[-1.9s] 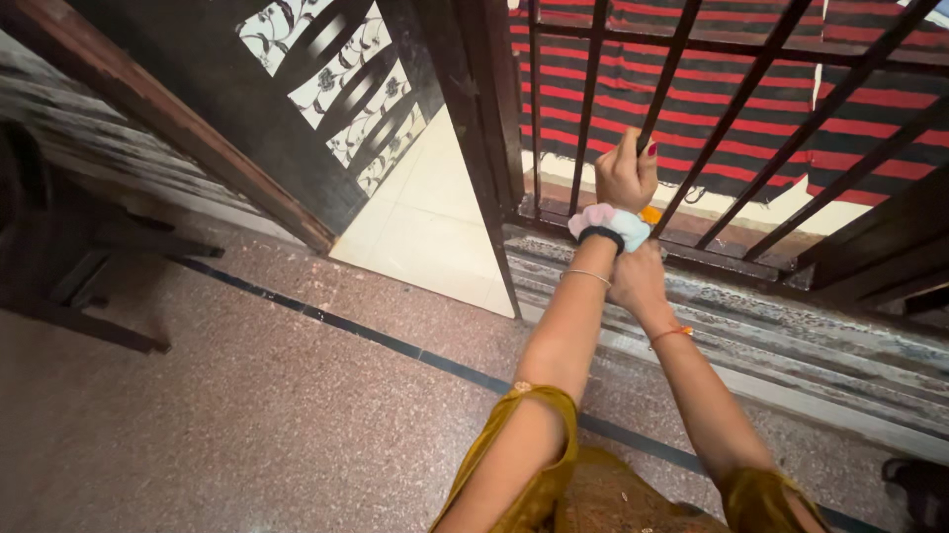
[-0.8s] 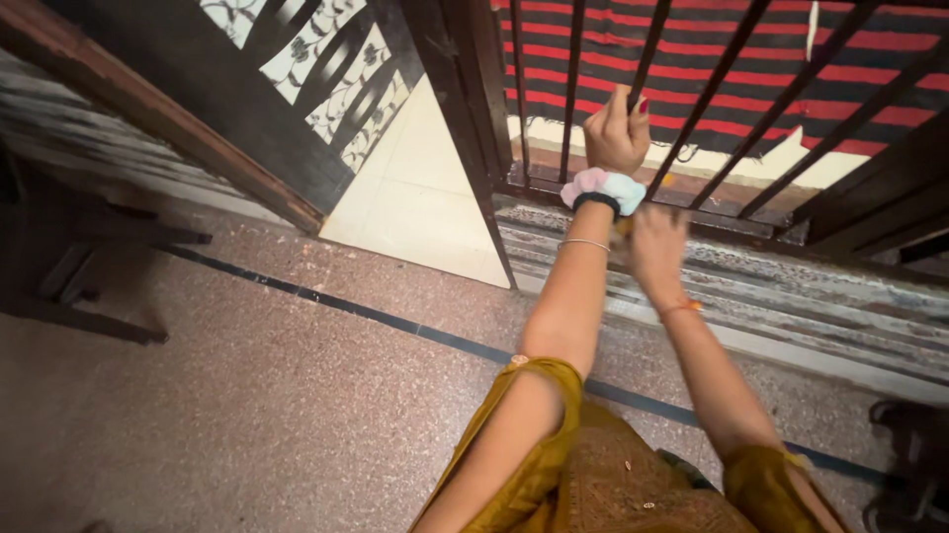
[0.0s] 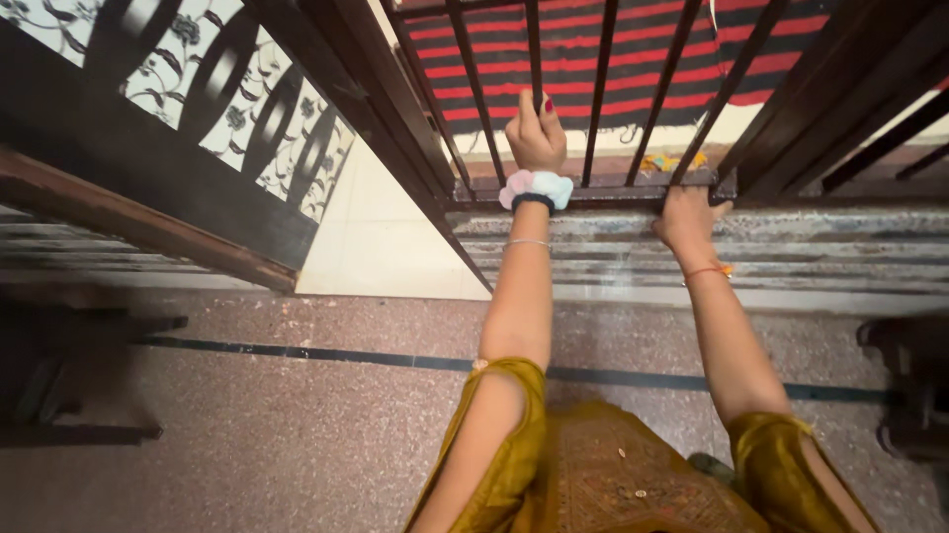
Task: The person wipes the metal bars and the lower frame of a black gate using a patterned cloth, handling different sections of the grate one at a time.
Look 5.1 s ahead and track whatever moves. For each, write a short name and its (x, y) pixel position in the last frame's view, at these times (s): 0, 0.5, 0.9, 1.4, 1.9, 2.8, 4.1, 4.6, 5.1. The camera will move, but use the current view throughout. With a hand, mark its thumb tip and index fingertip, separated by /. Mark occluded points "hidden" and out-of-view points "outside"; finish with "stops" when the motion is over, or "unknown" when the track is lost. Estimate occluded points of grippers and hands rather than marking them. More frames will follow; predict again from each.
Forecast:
yellow patterned cloth: (681, 167) (681, 168) (681, 179) (684, 175) (661, 177) (492, 176) (713, 180) (728, 181) (710, 178)
left hand: (547, 97)/(545, 99) (551, 118)/(548, 118) (552, 120)/(549, 119) (555, 124)/(549, 116) (555, 132)/(548, 121) (573, 134)/(559, 133) (576, 133)/(569, 132) (575, 135)/(569, 133) (569, 135)/(563, 136)
right hand: (656, 223)/(678, 172) (649, 225)/(668, 172) (650, 237)/(677, 191) (661, 234)/(681, 187) (635, 226)/(663, 189) (485, 229)/(480, 186) (716, 197)/(718, 175) (698, 211)/(698, 169) (696, 219)/(698, 182)

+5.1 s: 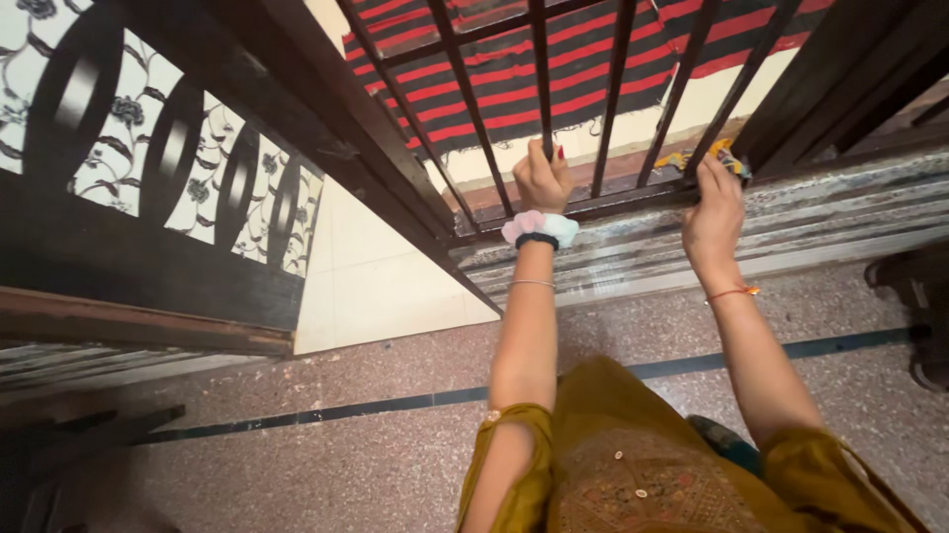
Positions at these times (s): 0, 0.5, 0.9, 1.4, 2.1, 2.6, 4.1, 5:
yellow patterned cloth: (712, 158) (702, 166) (701, 170) (688, 197) (651, 178) (666, 15) (641, 92) (627, 76)
left hand: (561, 144)/(554, 147) (563, 146)/(555, 146) (555, 147)/(547, 141) (544, 150)/(540, 148) (543, 145)/(540, 147) stops
right hand: (705, 203)/(700, 165) (700, 210)/(701, 162) (709, 202)/(695, 172) (709, 202)/(696, 188) (663, 193)/(645, 175) (705, 19)/outside (688, 38)/(647, 53) (654, 21)/(644, 36)

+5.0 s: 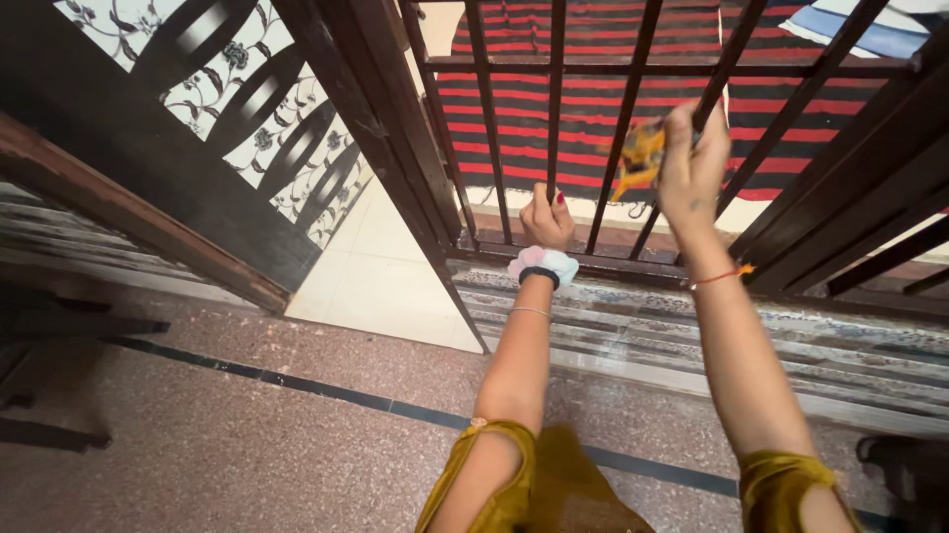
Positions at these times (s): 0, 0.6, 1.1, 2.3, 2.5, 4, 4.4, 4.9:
yellow patterned cloth: (644, 155) (666, 119) (614, 246) (653, 154) (618, 247) (639, 207) (631, 210) (620, 253)
right hand: (678, 117)/(670, 127) (687, 116)/(689, 102) (627, 226)/(627, 216) (687, 121)/(674, 125) (644, 214)/(634, 216) (674, 159)/(662, 175) (663, 179)/(645, 186) (646, 219)/(635, 226)

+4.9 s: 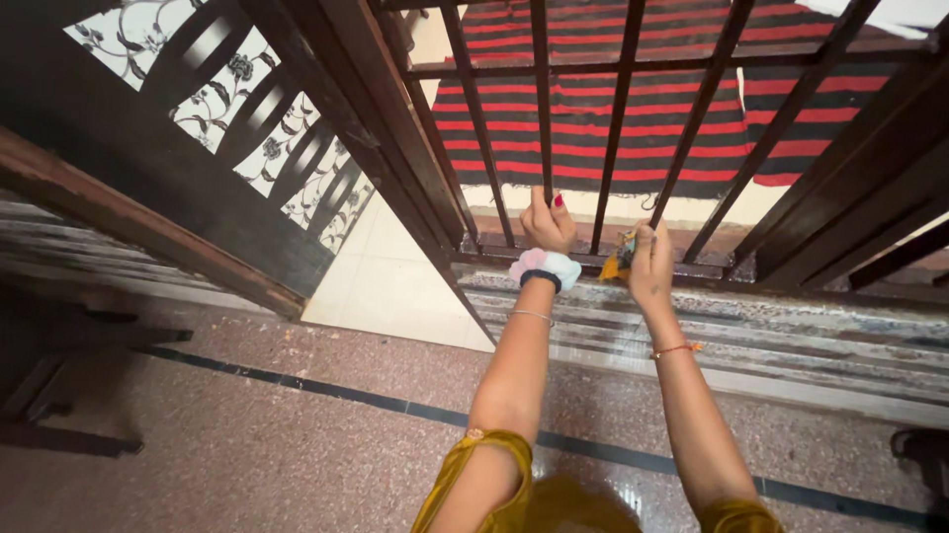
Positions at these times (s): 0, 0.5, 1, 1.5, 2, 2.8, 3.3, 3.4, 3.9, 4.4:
yellow patterned cloth: (620, 258) (642, 209) (646, 239) (738, 159) (728, 162) (703, 212) (747, 159) (739, 157) (731, 150) (719, 195)
right hand: (644, 224)/(635, 230) (677, 162)/(656, 176) (676, 224)/(664, 211) (750, 153)/(745, 139) (744, 150)/(746, 147) (682, 205)/(710, 194) (757, 117)/(760, 144) (759, 121)/(765, 134) (744, 108)/(750, 125) (723, 162)/(723, 187)

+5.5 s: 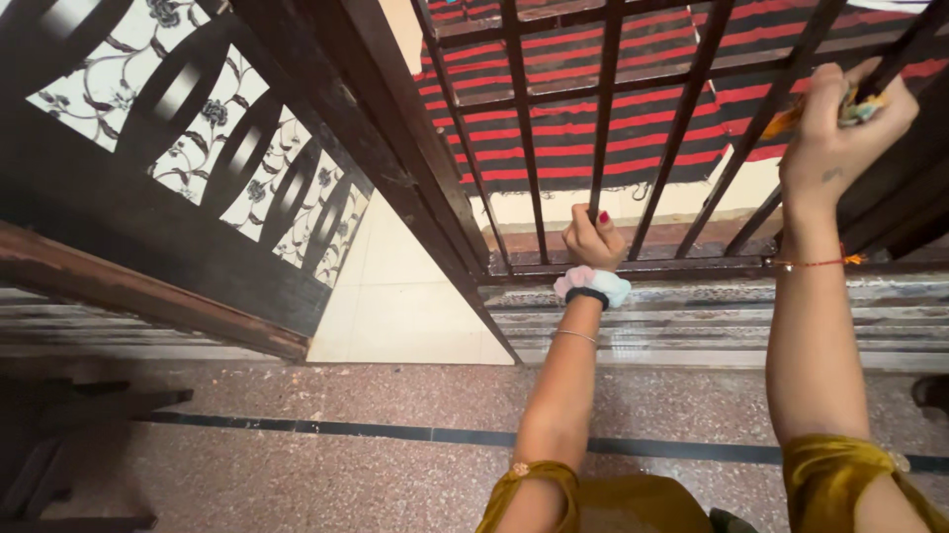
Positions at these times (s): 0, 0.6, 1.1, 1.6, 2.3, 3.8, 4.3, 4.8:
yellow patterned cloth: (838, 110) (742, 214) (790, 143) (725, 231) (721, 243) (742, 198) (723, 230) (800, 146)
right hand: (830, 83)/(840, 96) (720, 194)/(741, 201) (811, 94)/(816, 103) (733, 202)/(726, 231) (710, 224)/(732, 239) (758, 179)/(752, 188) (728, 219)/(733, 217) (785, 141)/(829, 118)

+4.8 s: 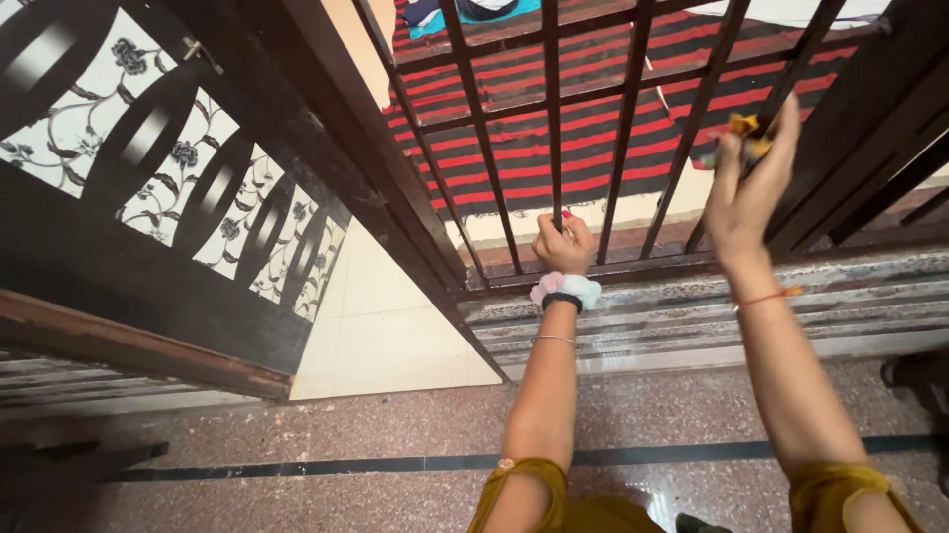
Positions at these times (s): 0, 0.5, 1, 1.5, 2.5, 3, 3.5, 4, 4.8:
yellow patterned cloth: (741, 139) (730, 163) (691, 226) (721, 189) (691, 233) (748, 143) (719, 169) (678, 244) (690, 244)
right hand: (727, 135)/(764, 111) (707, 146)/(728, 163) (669, 220)/(701, 206) (694, 164)/(708, 196) (675, 228)/(693, 223) (725, 117)/(755, 113) (723, 131)/(751, 158) (680, 212)/(699, 228) (679, 248)/(701, 219)

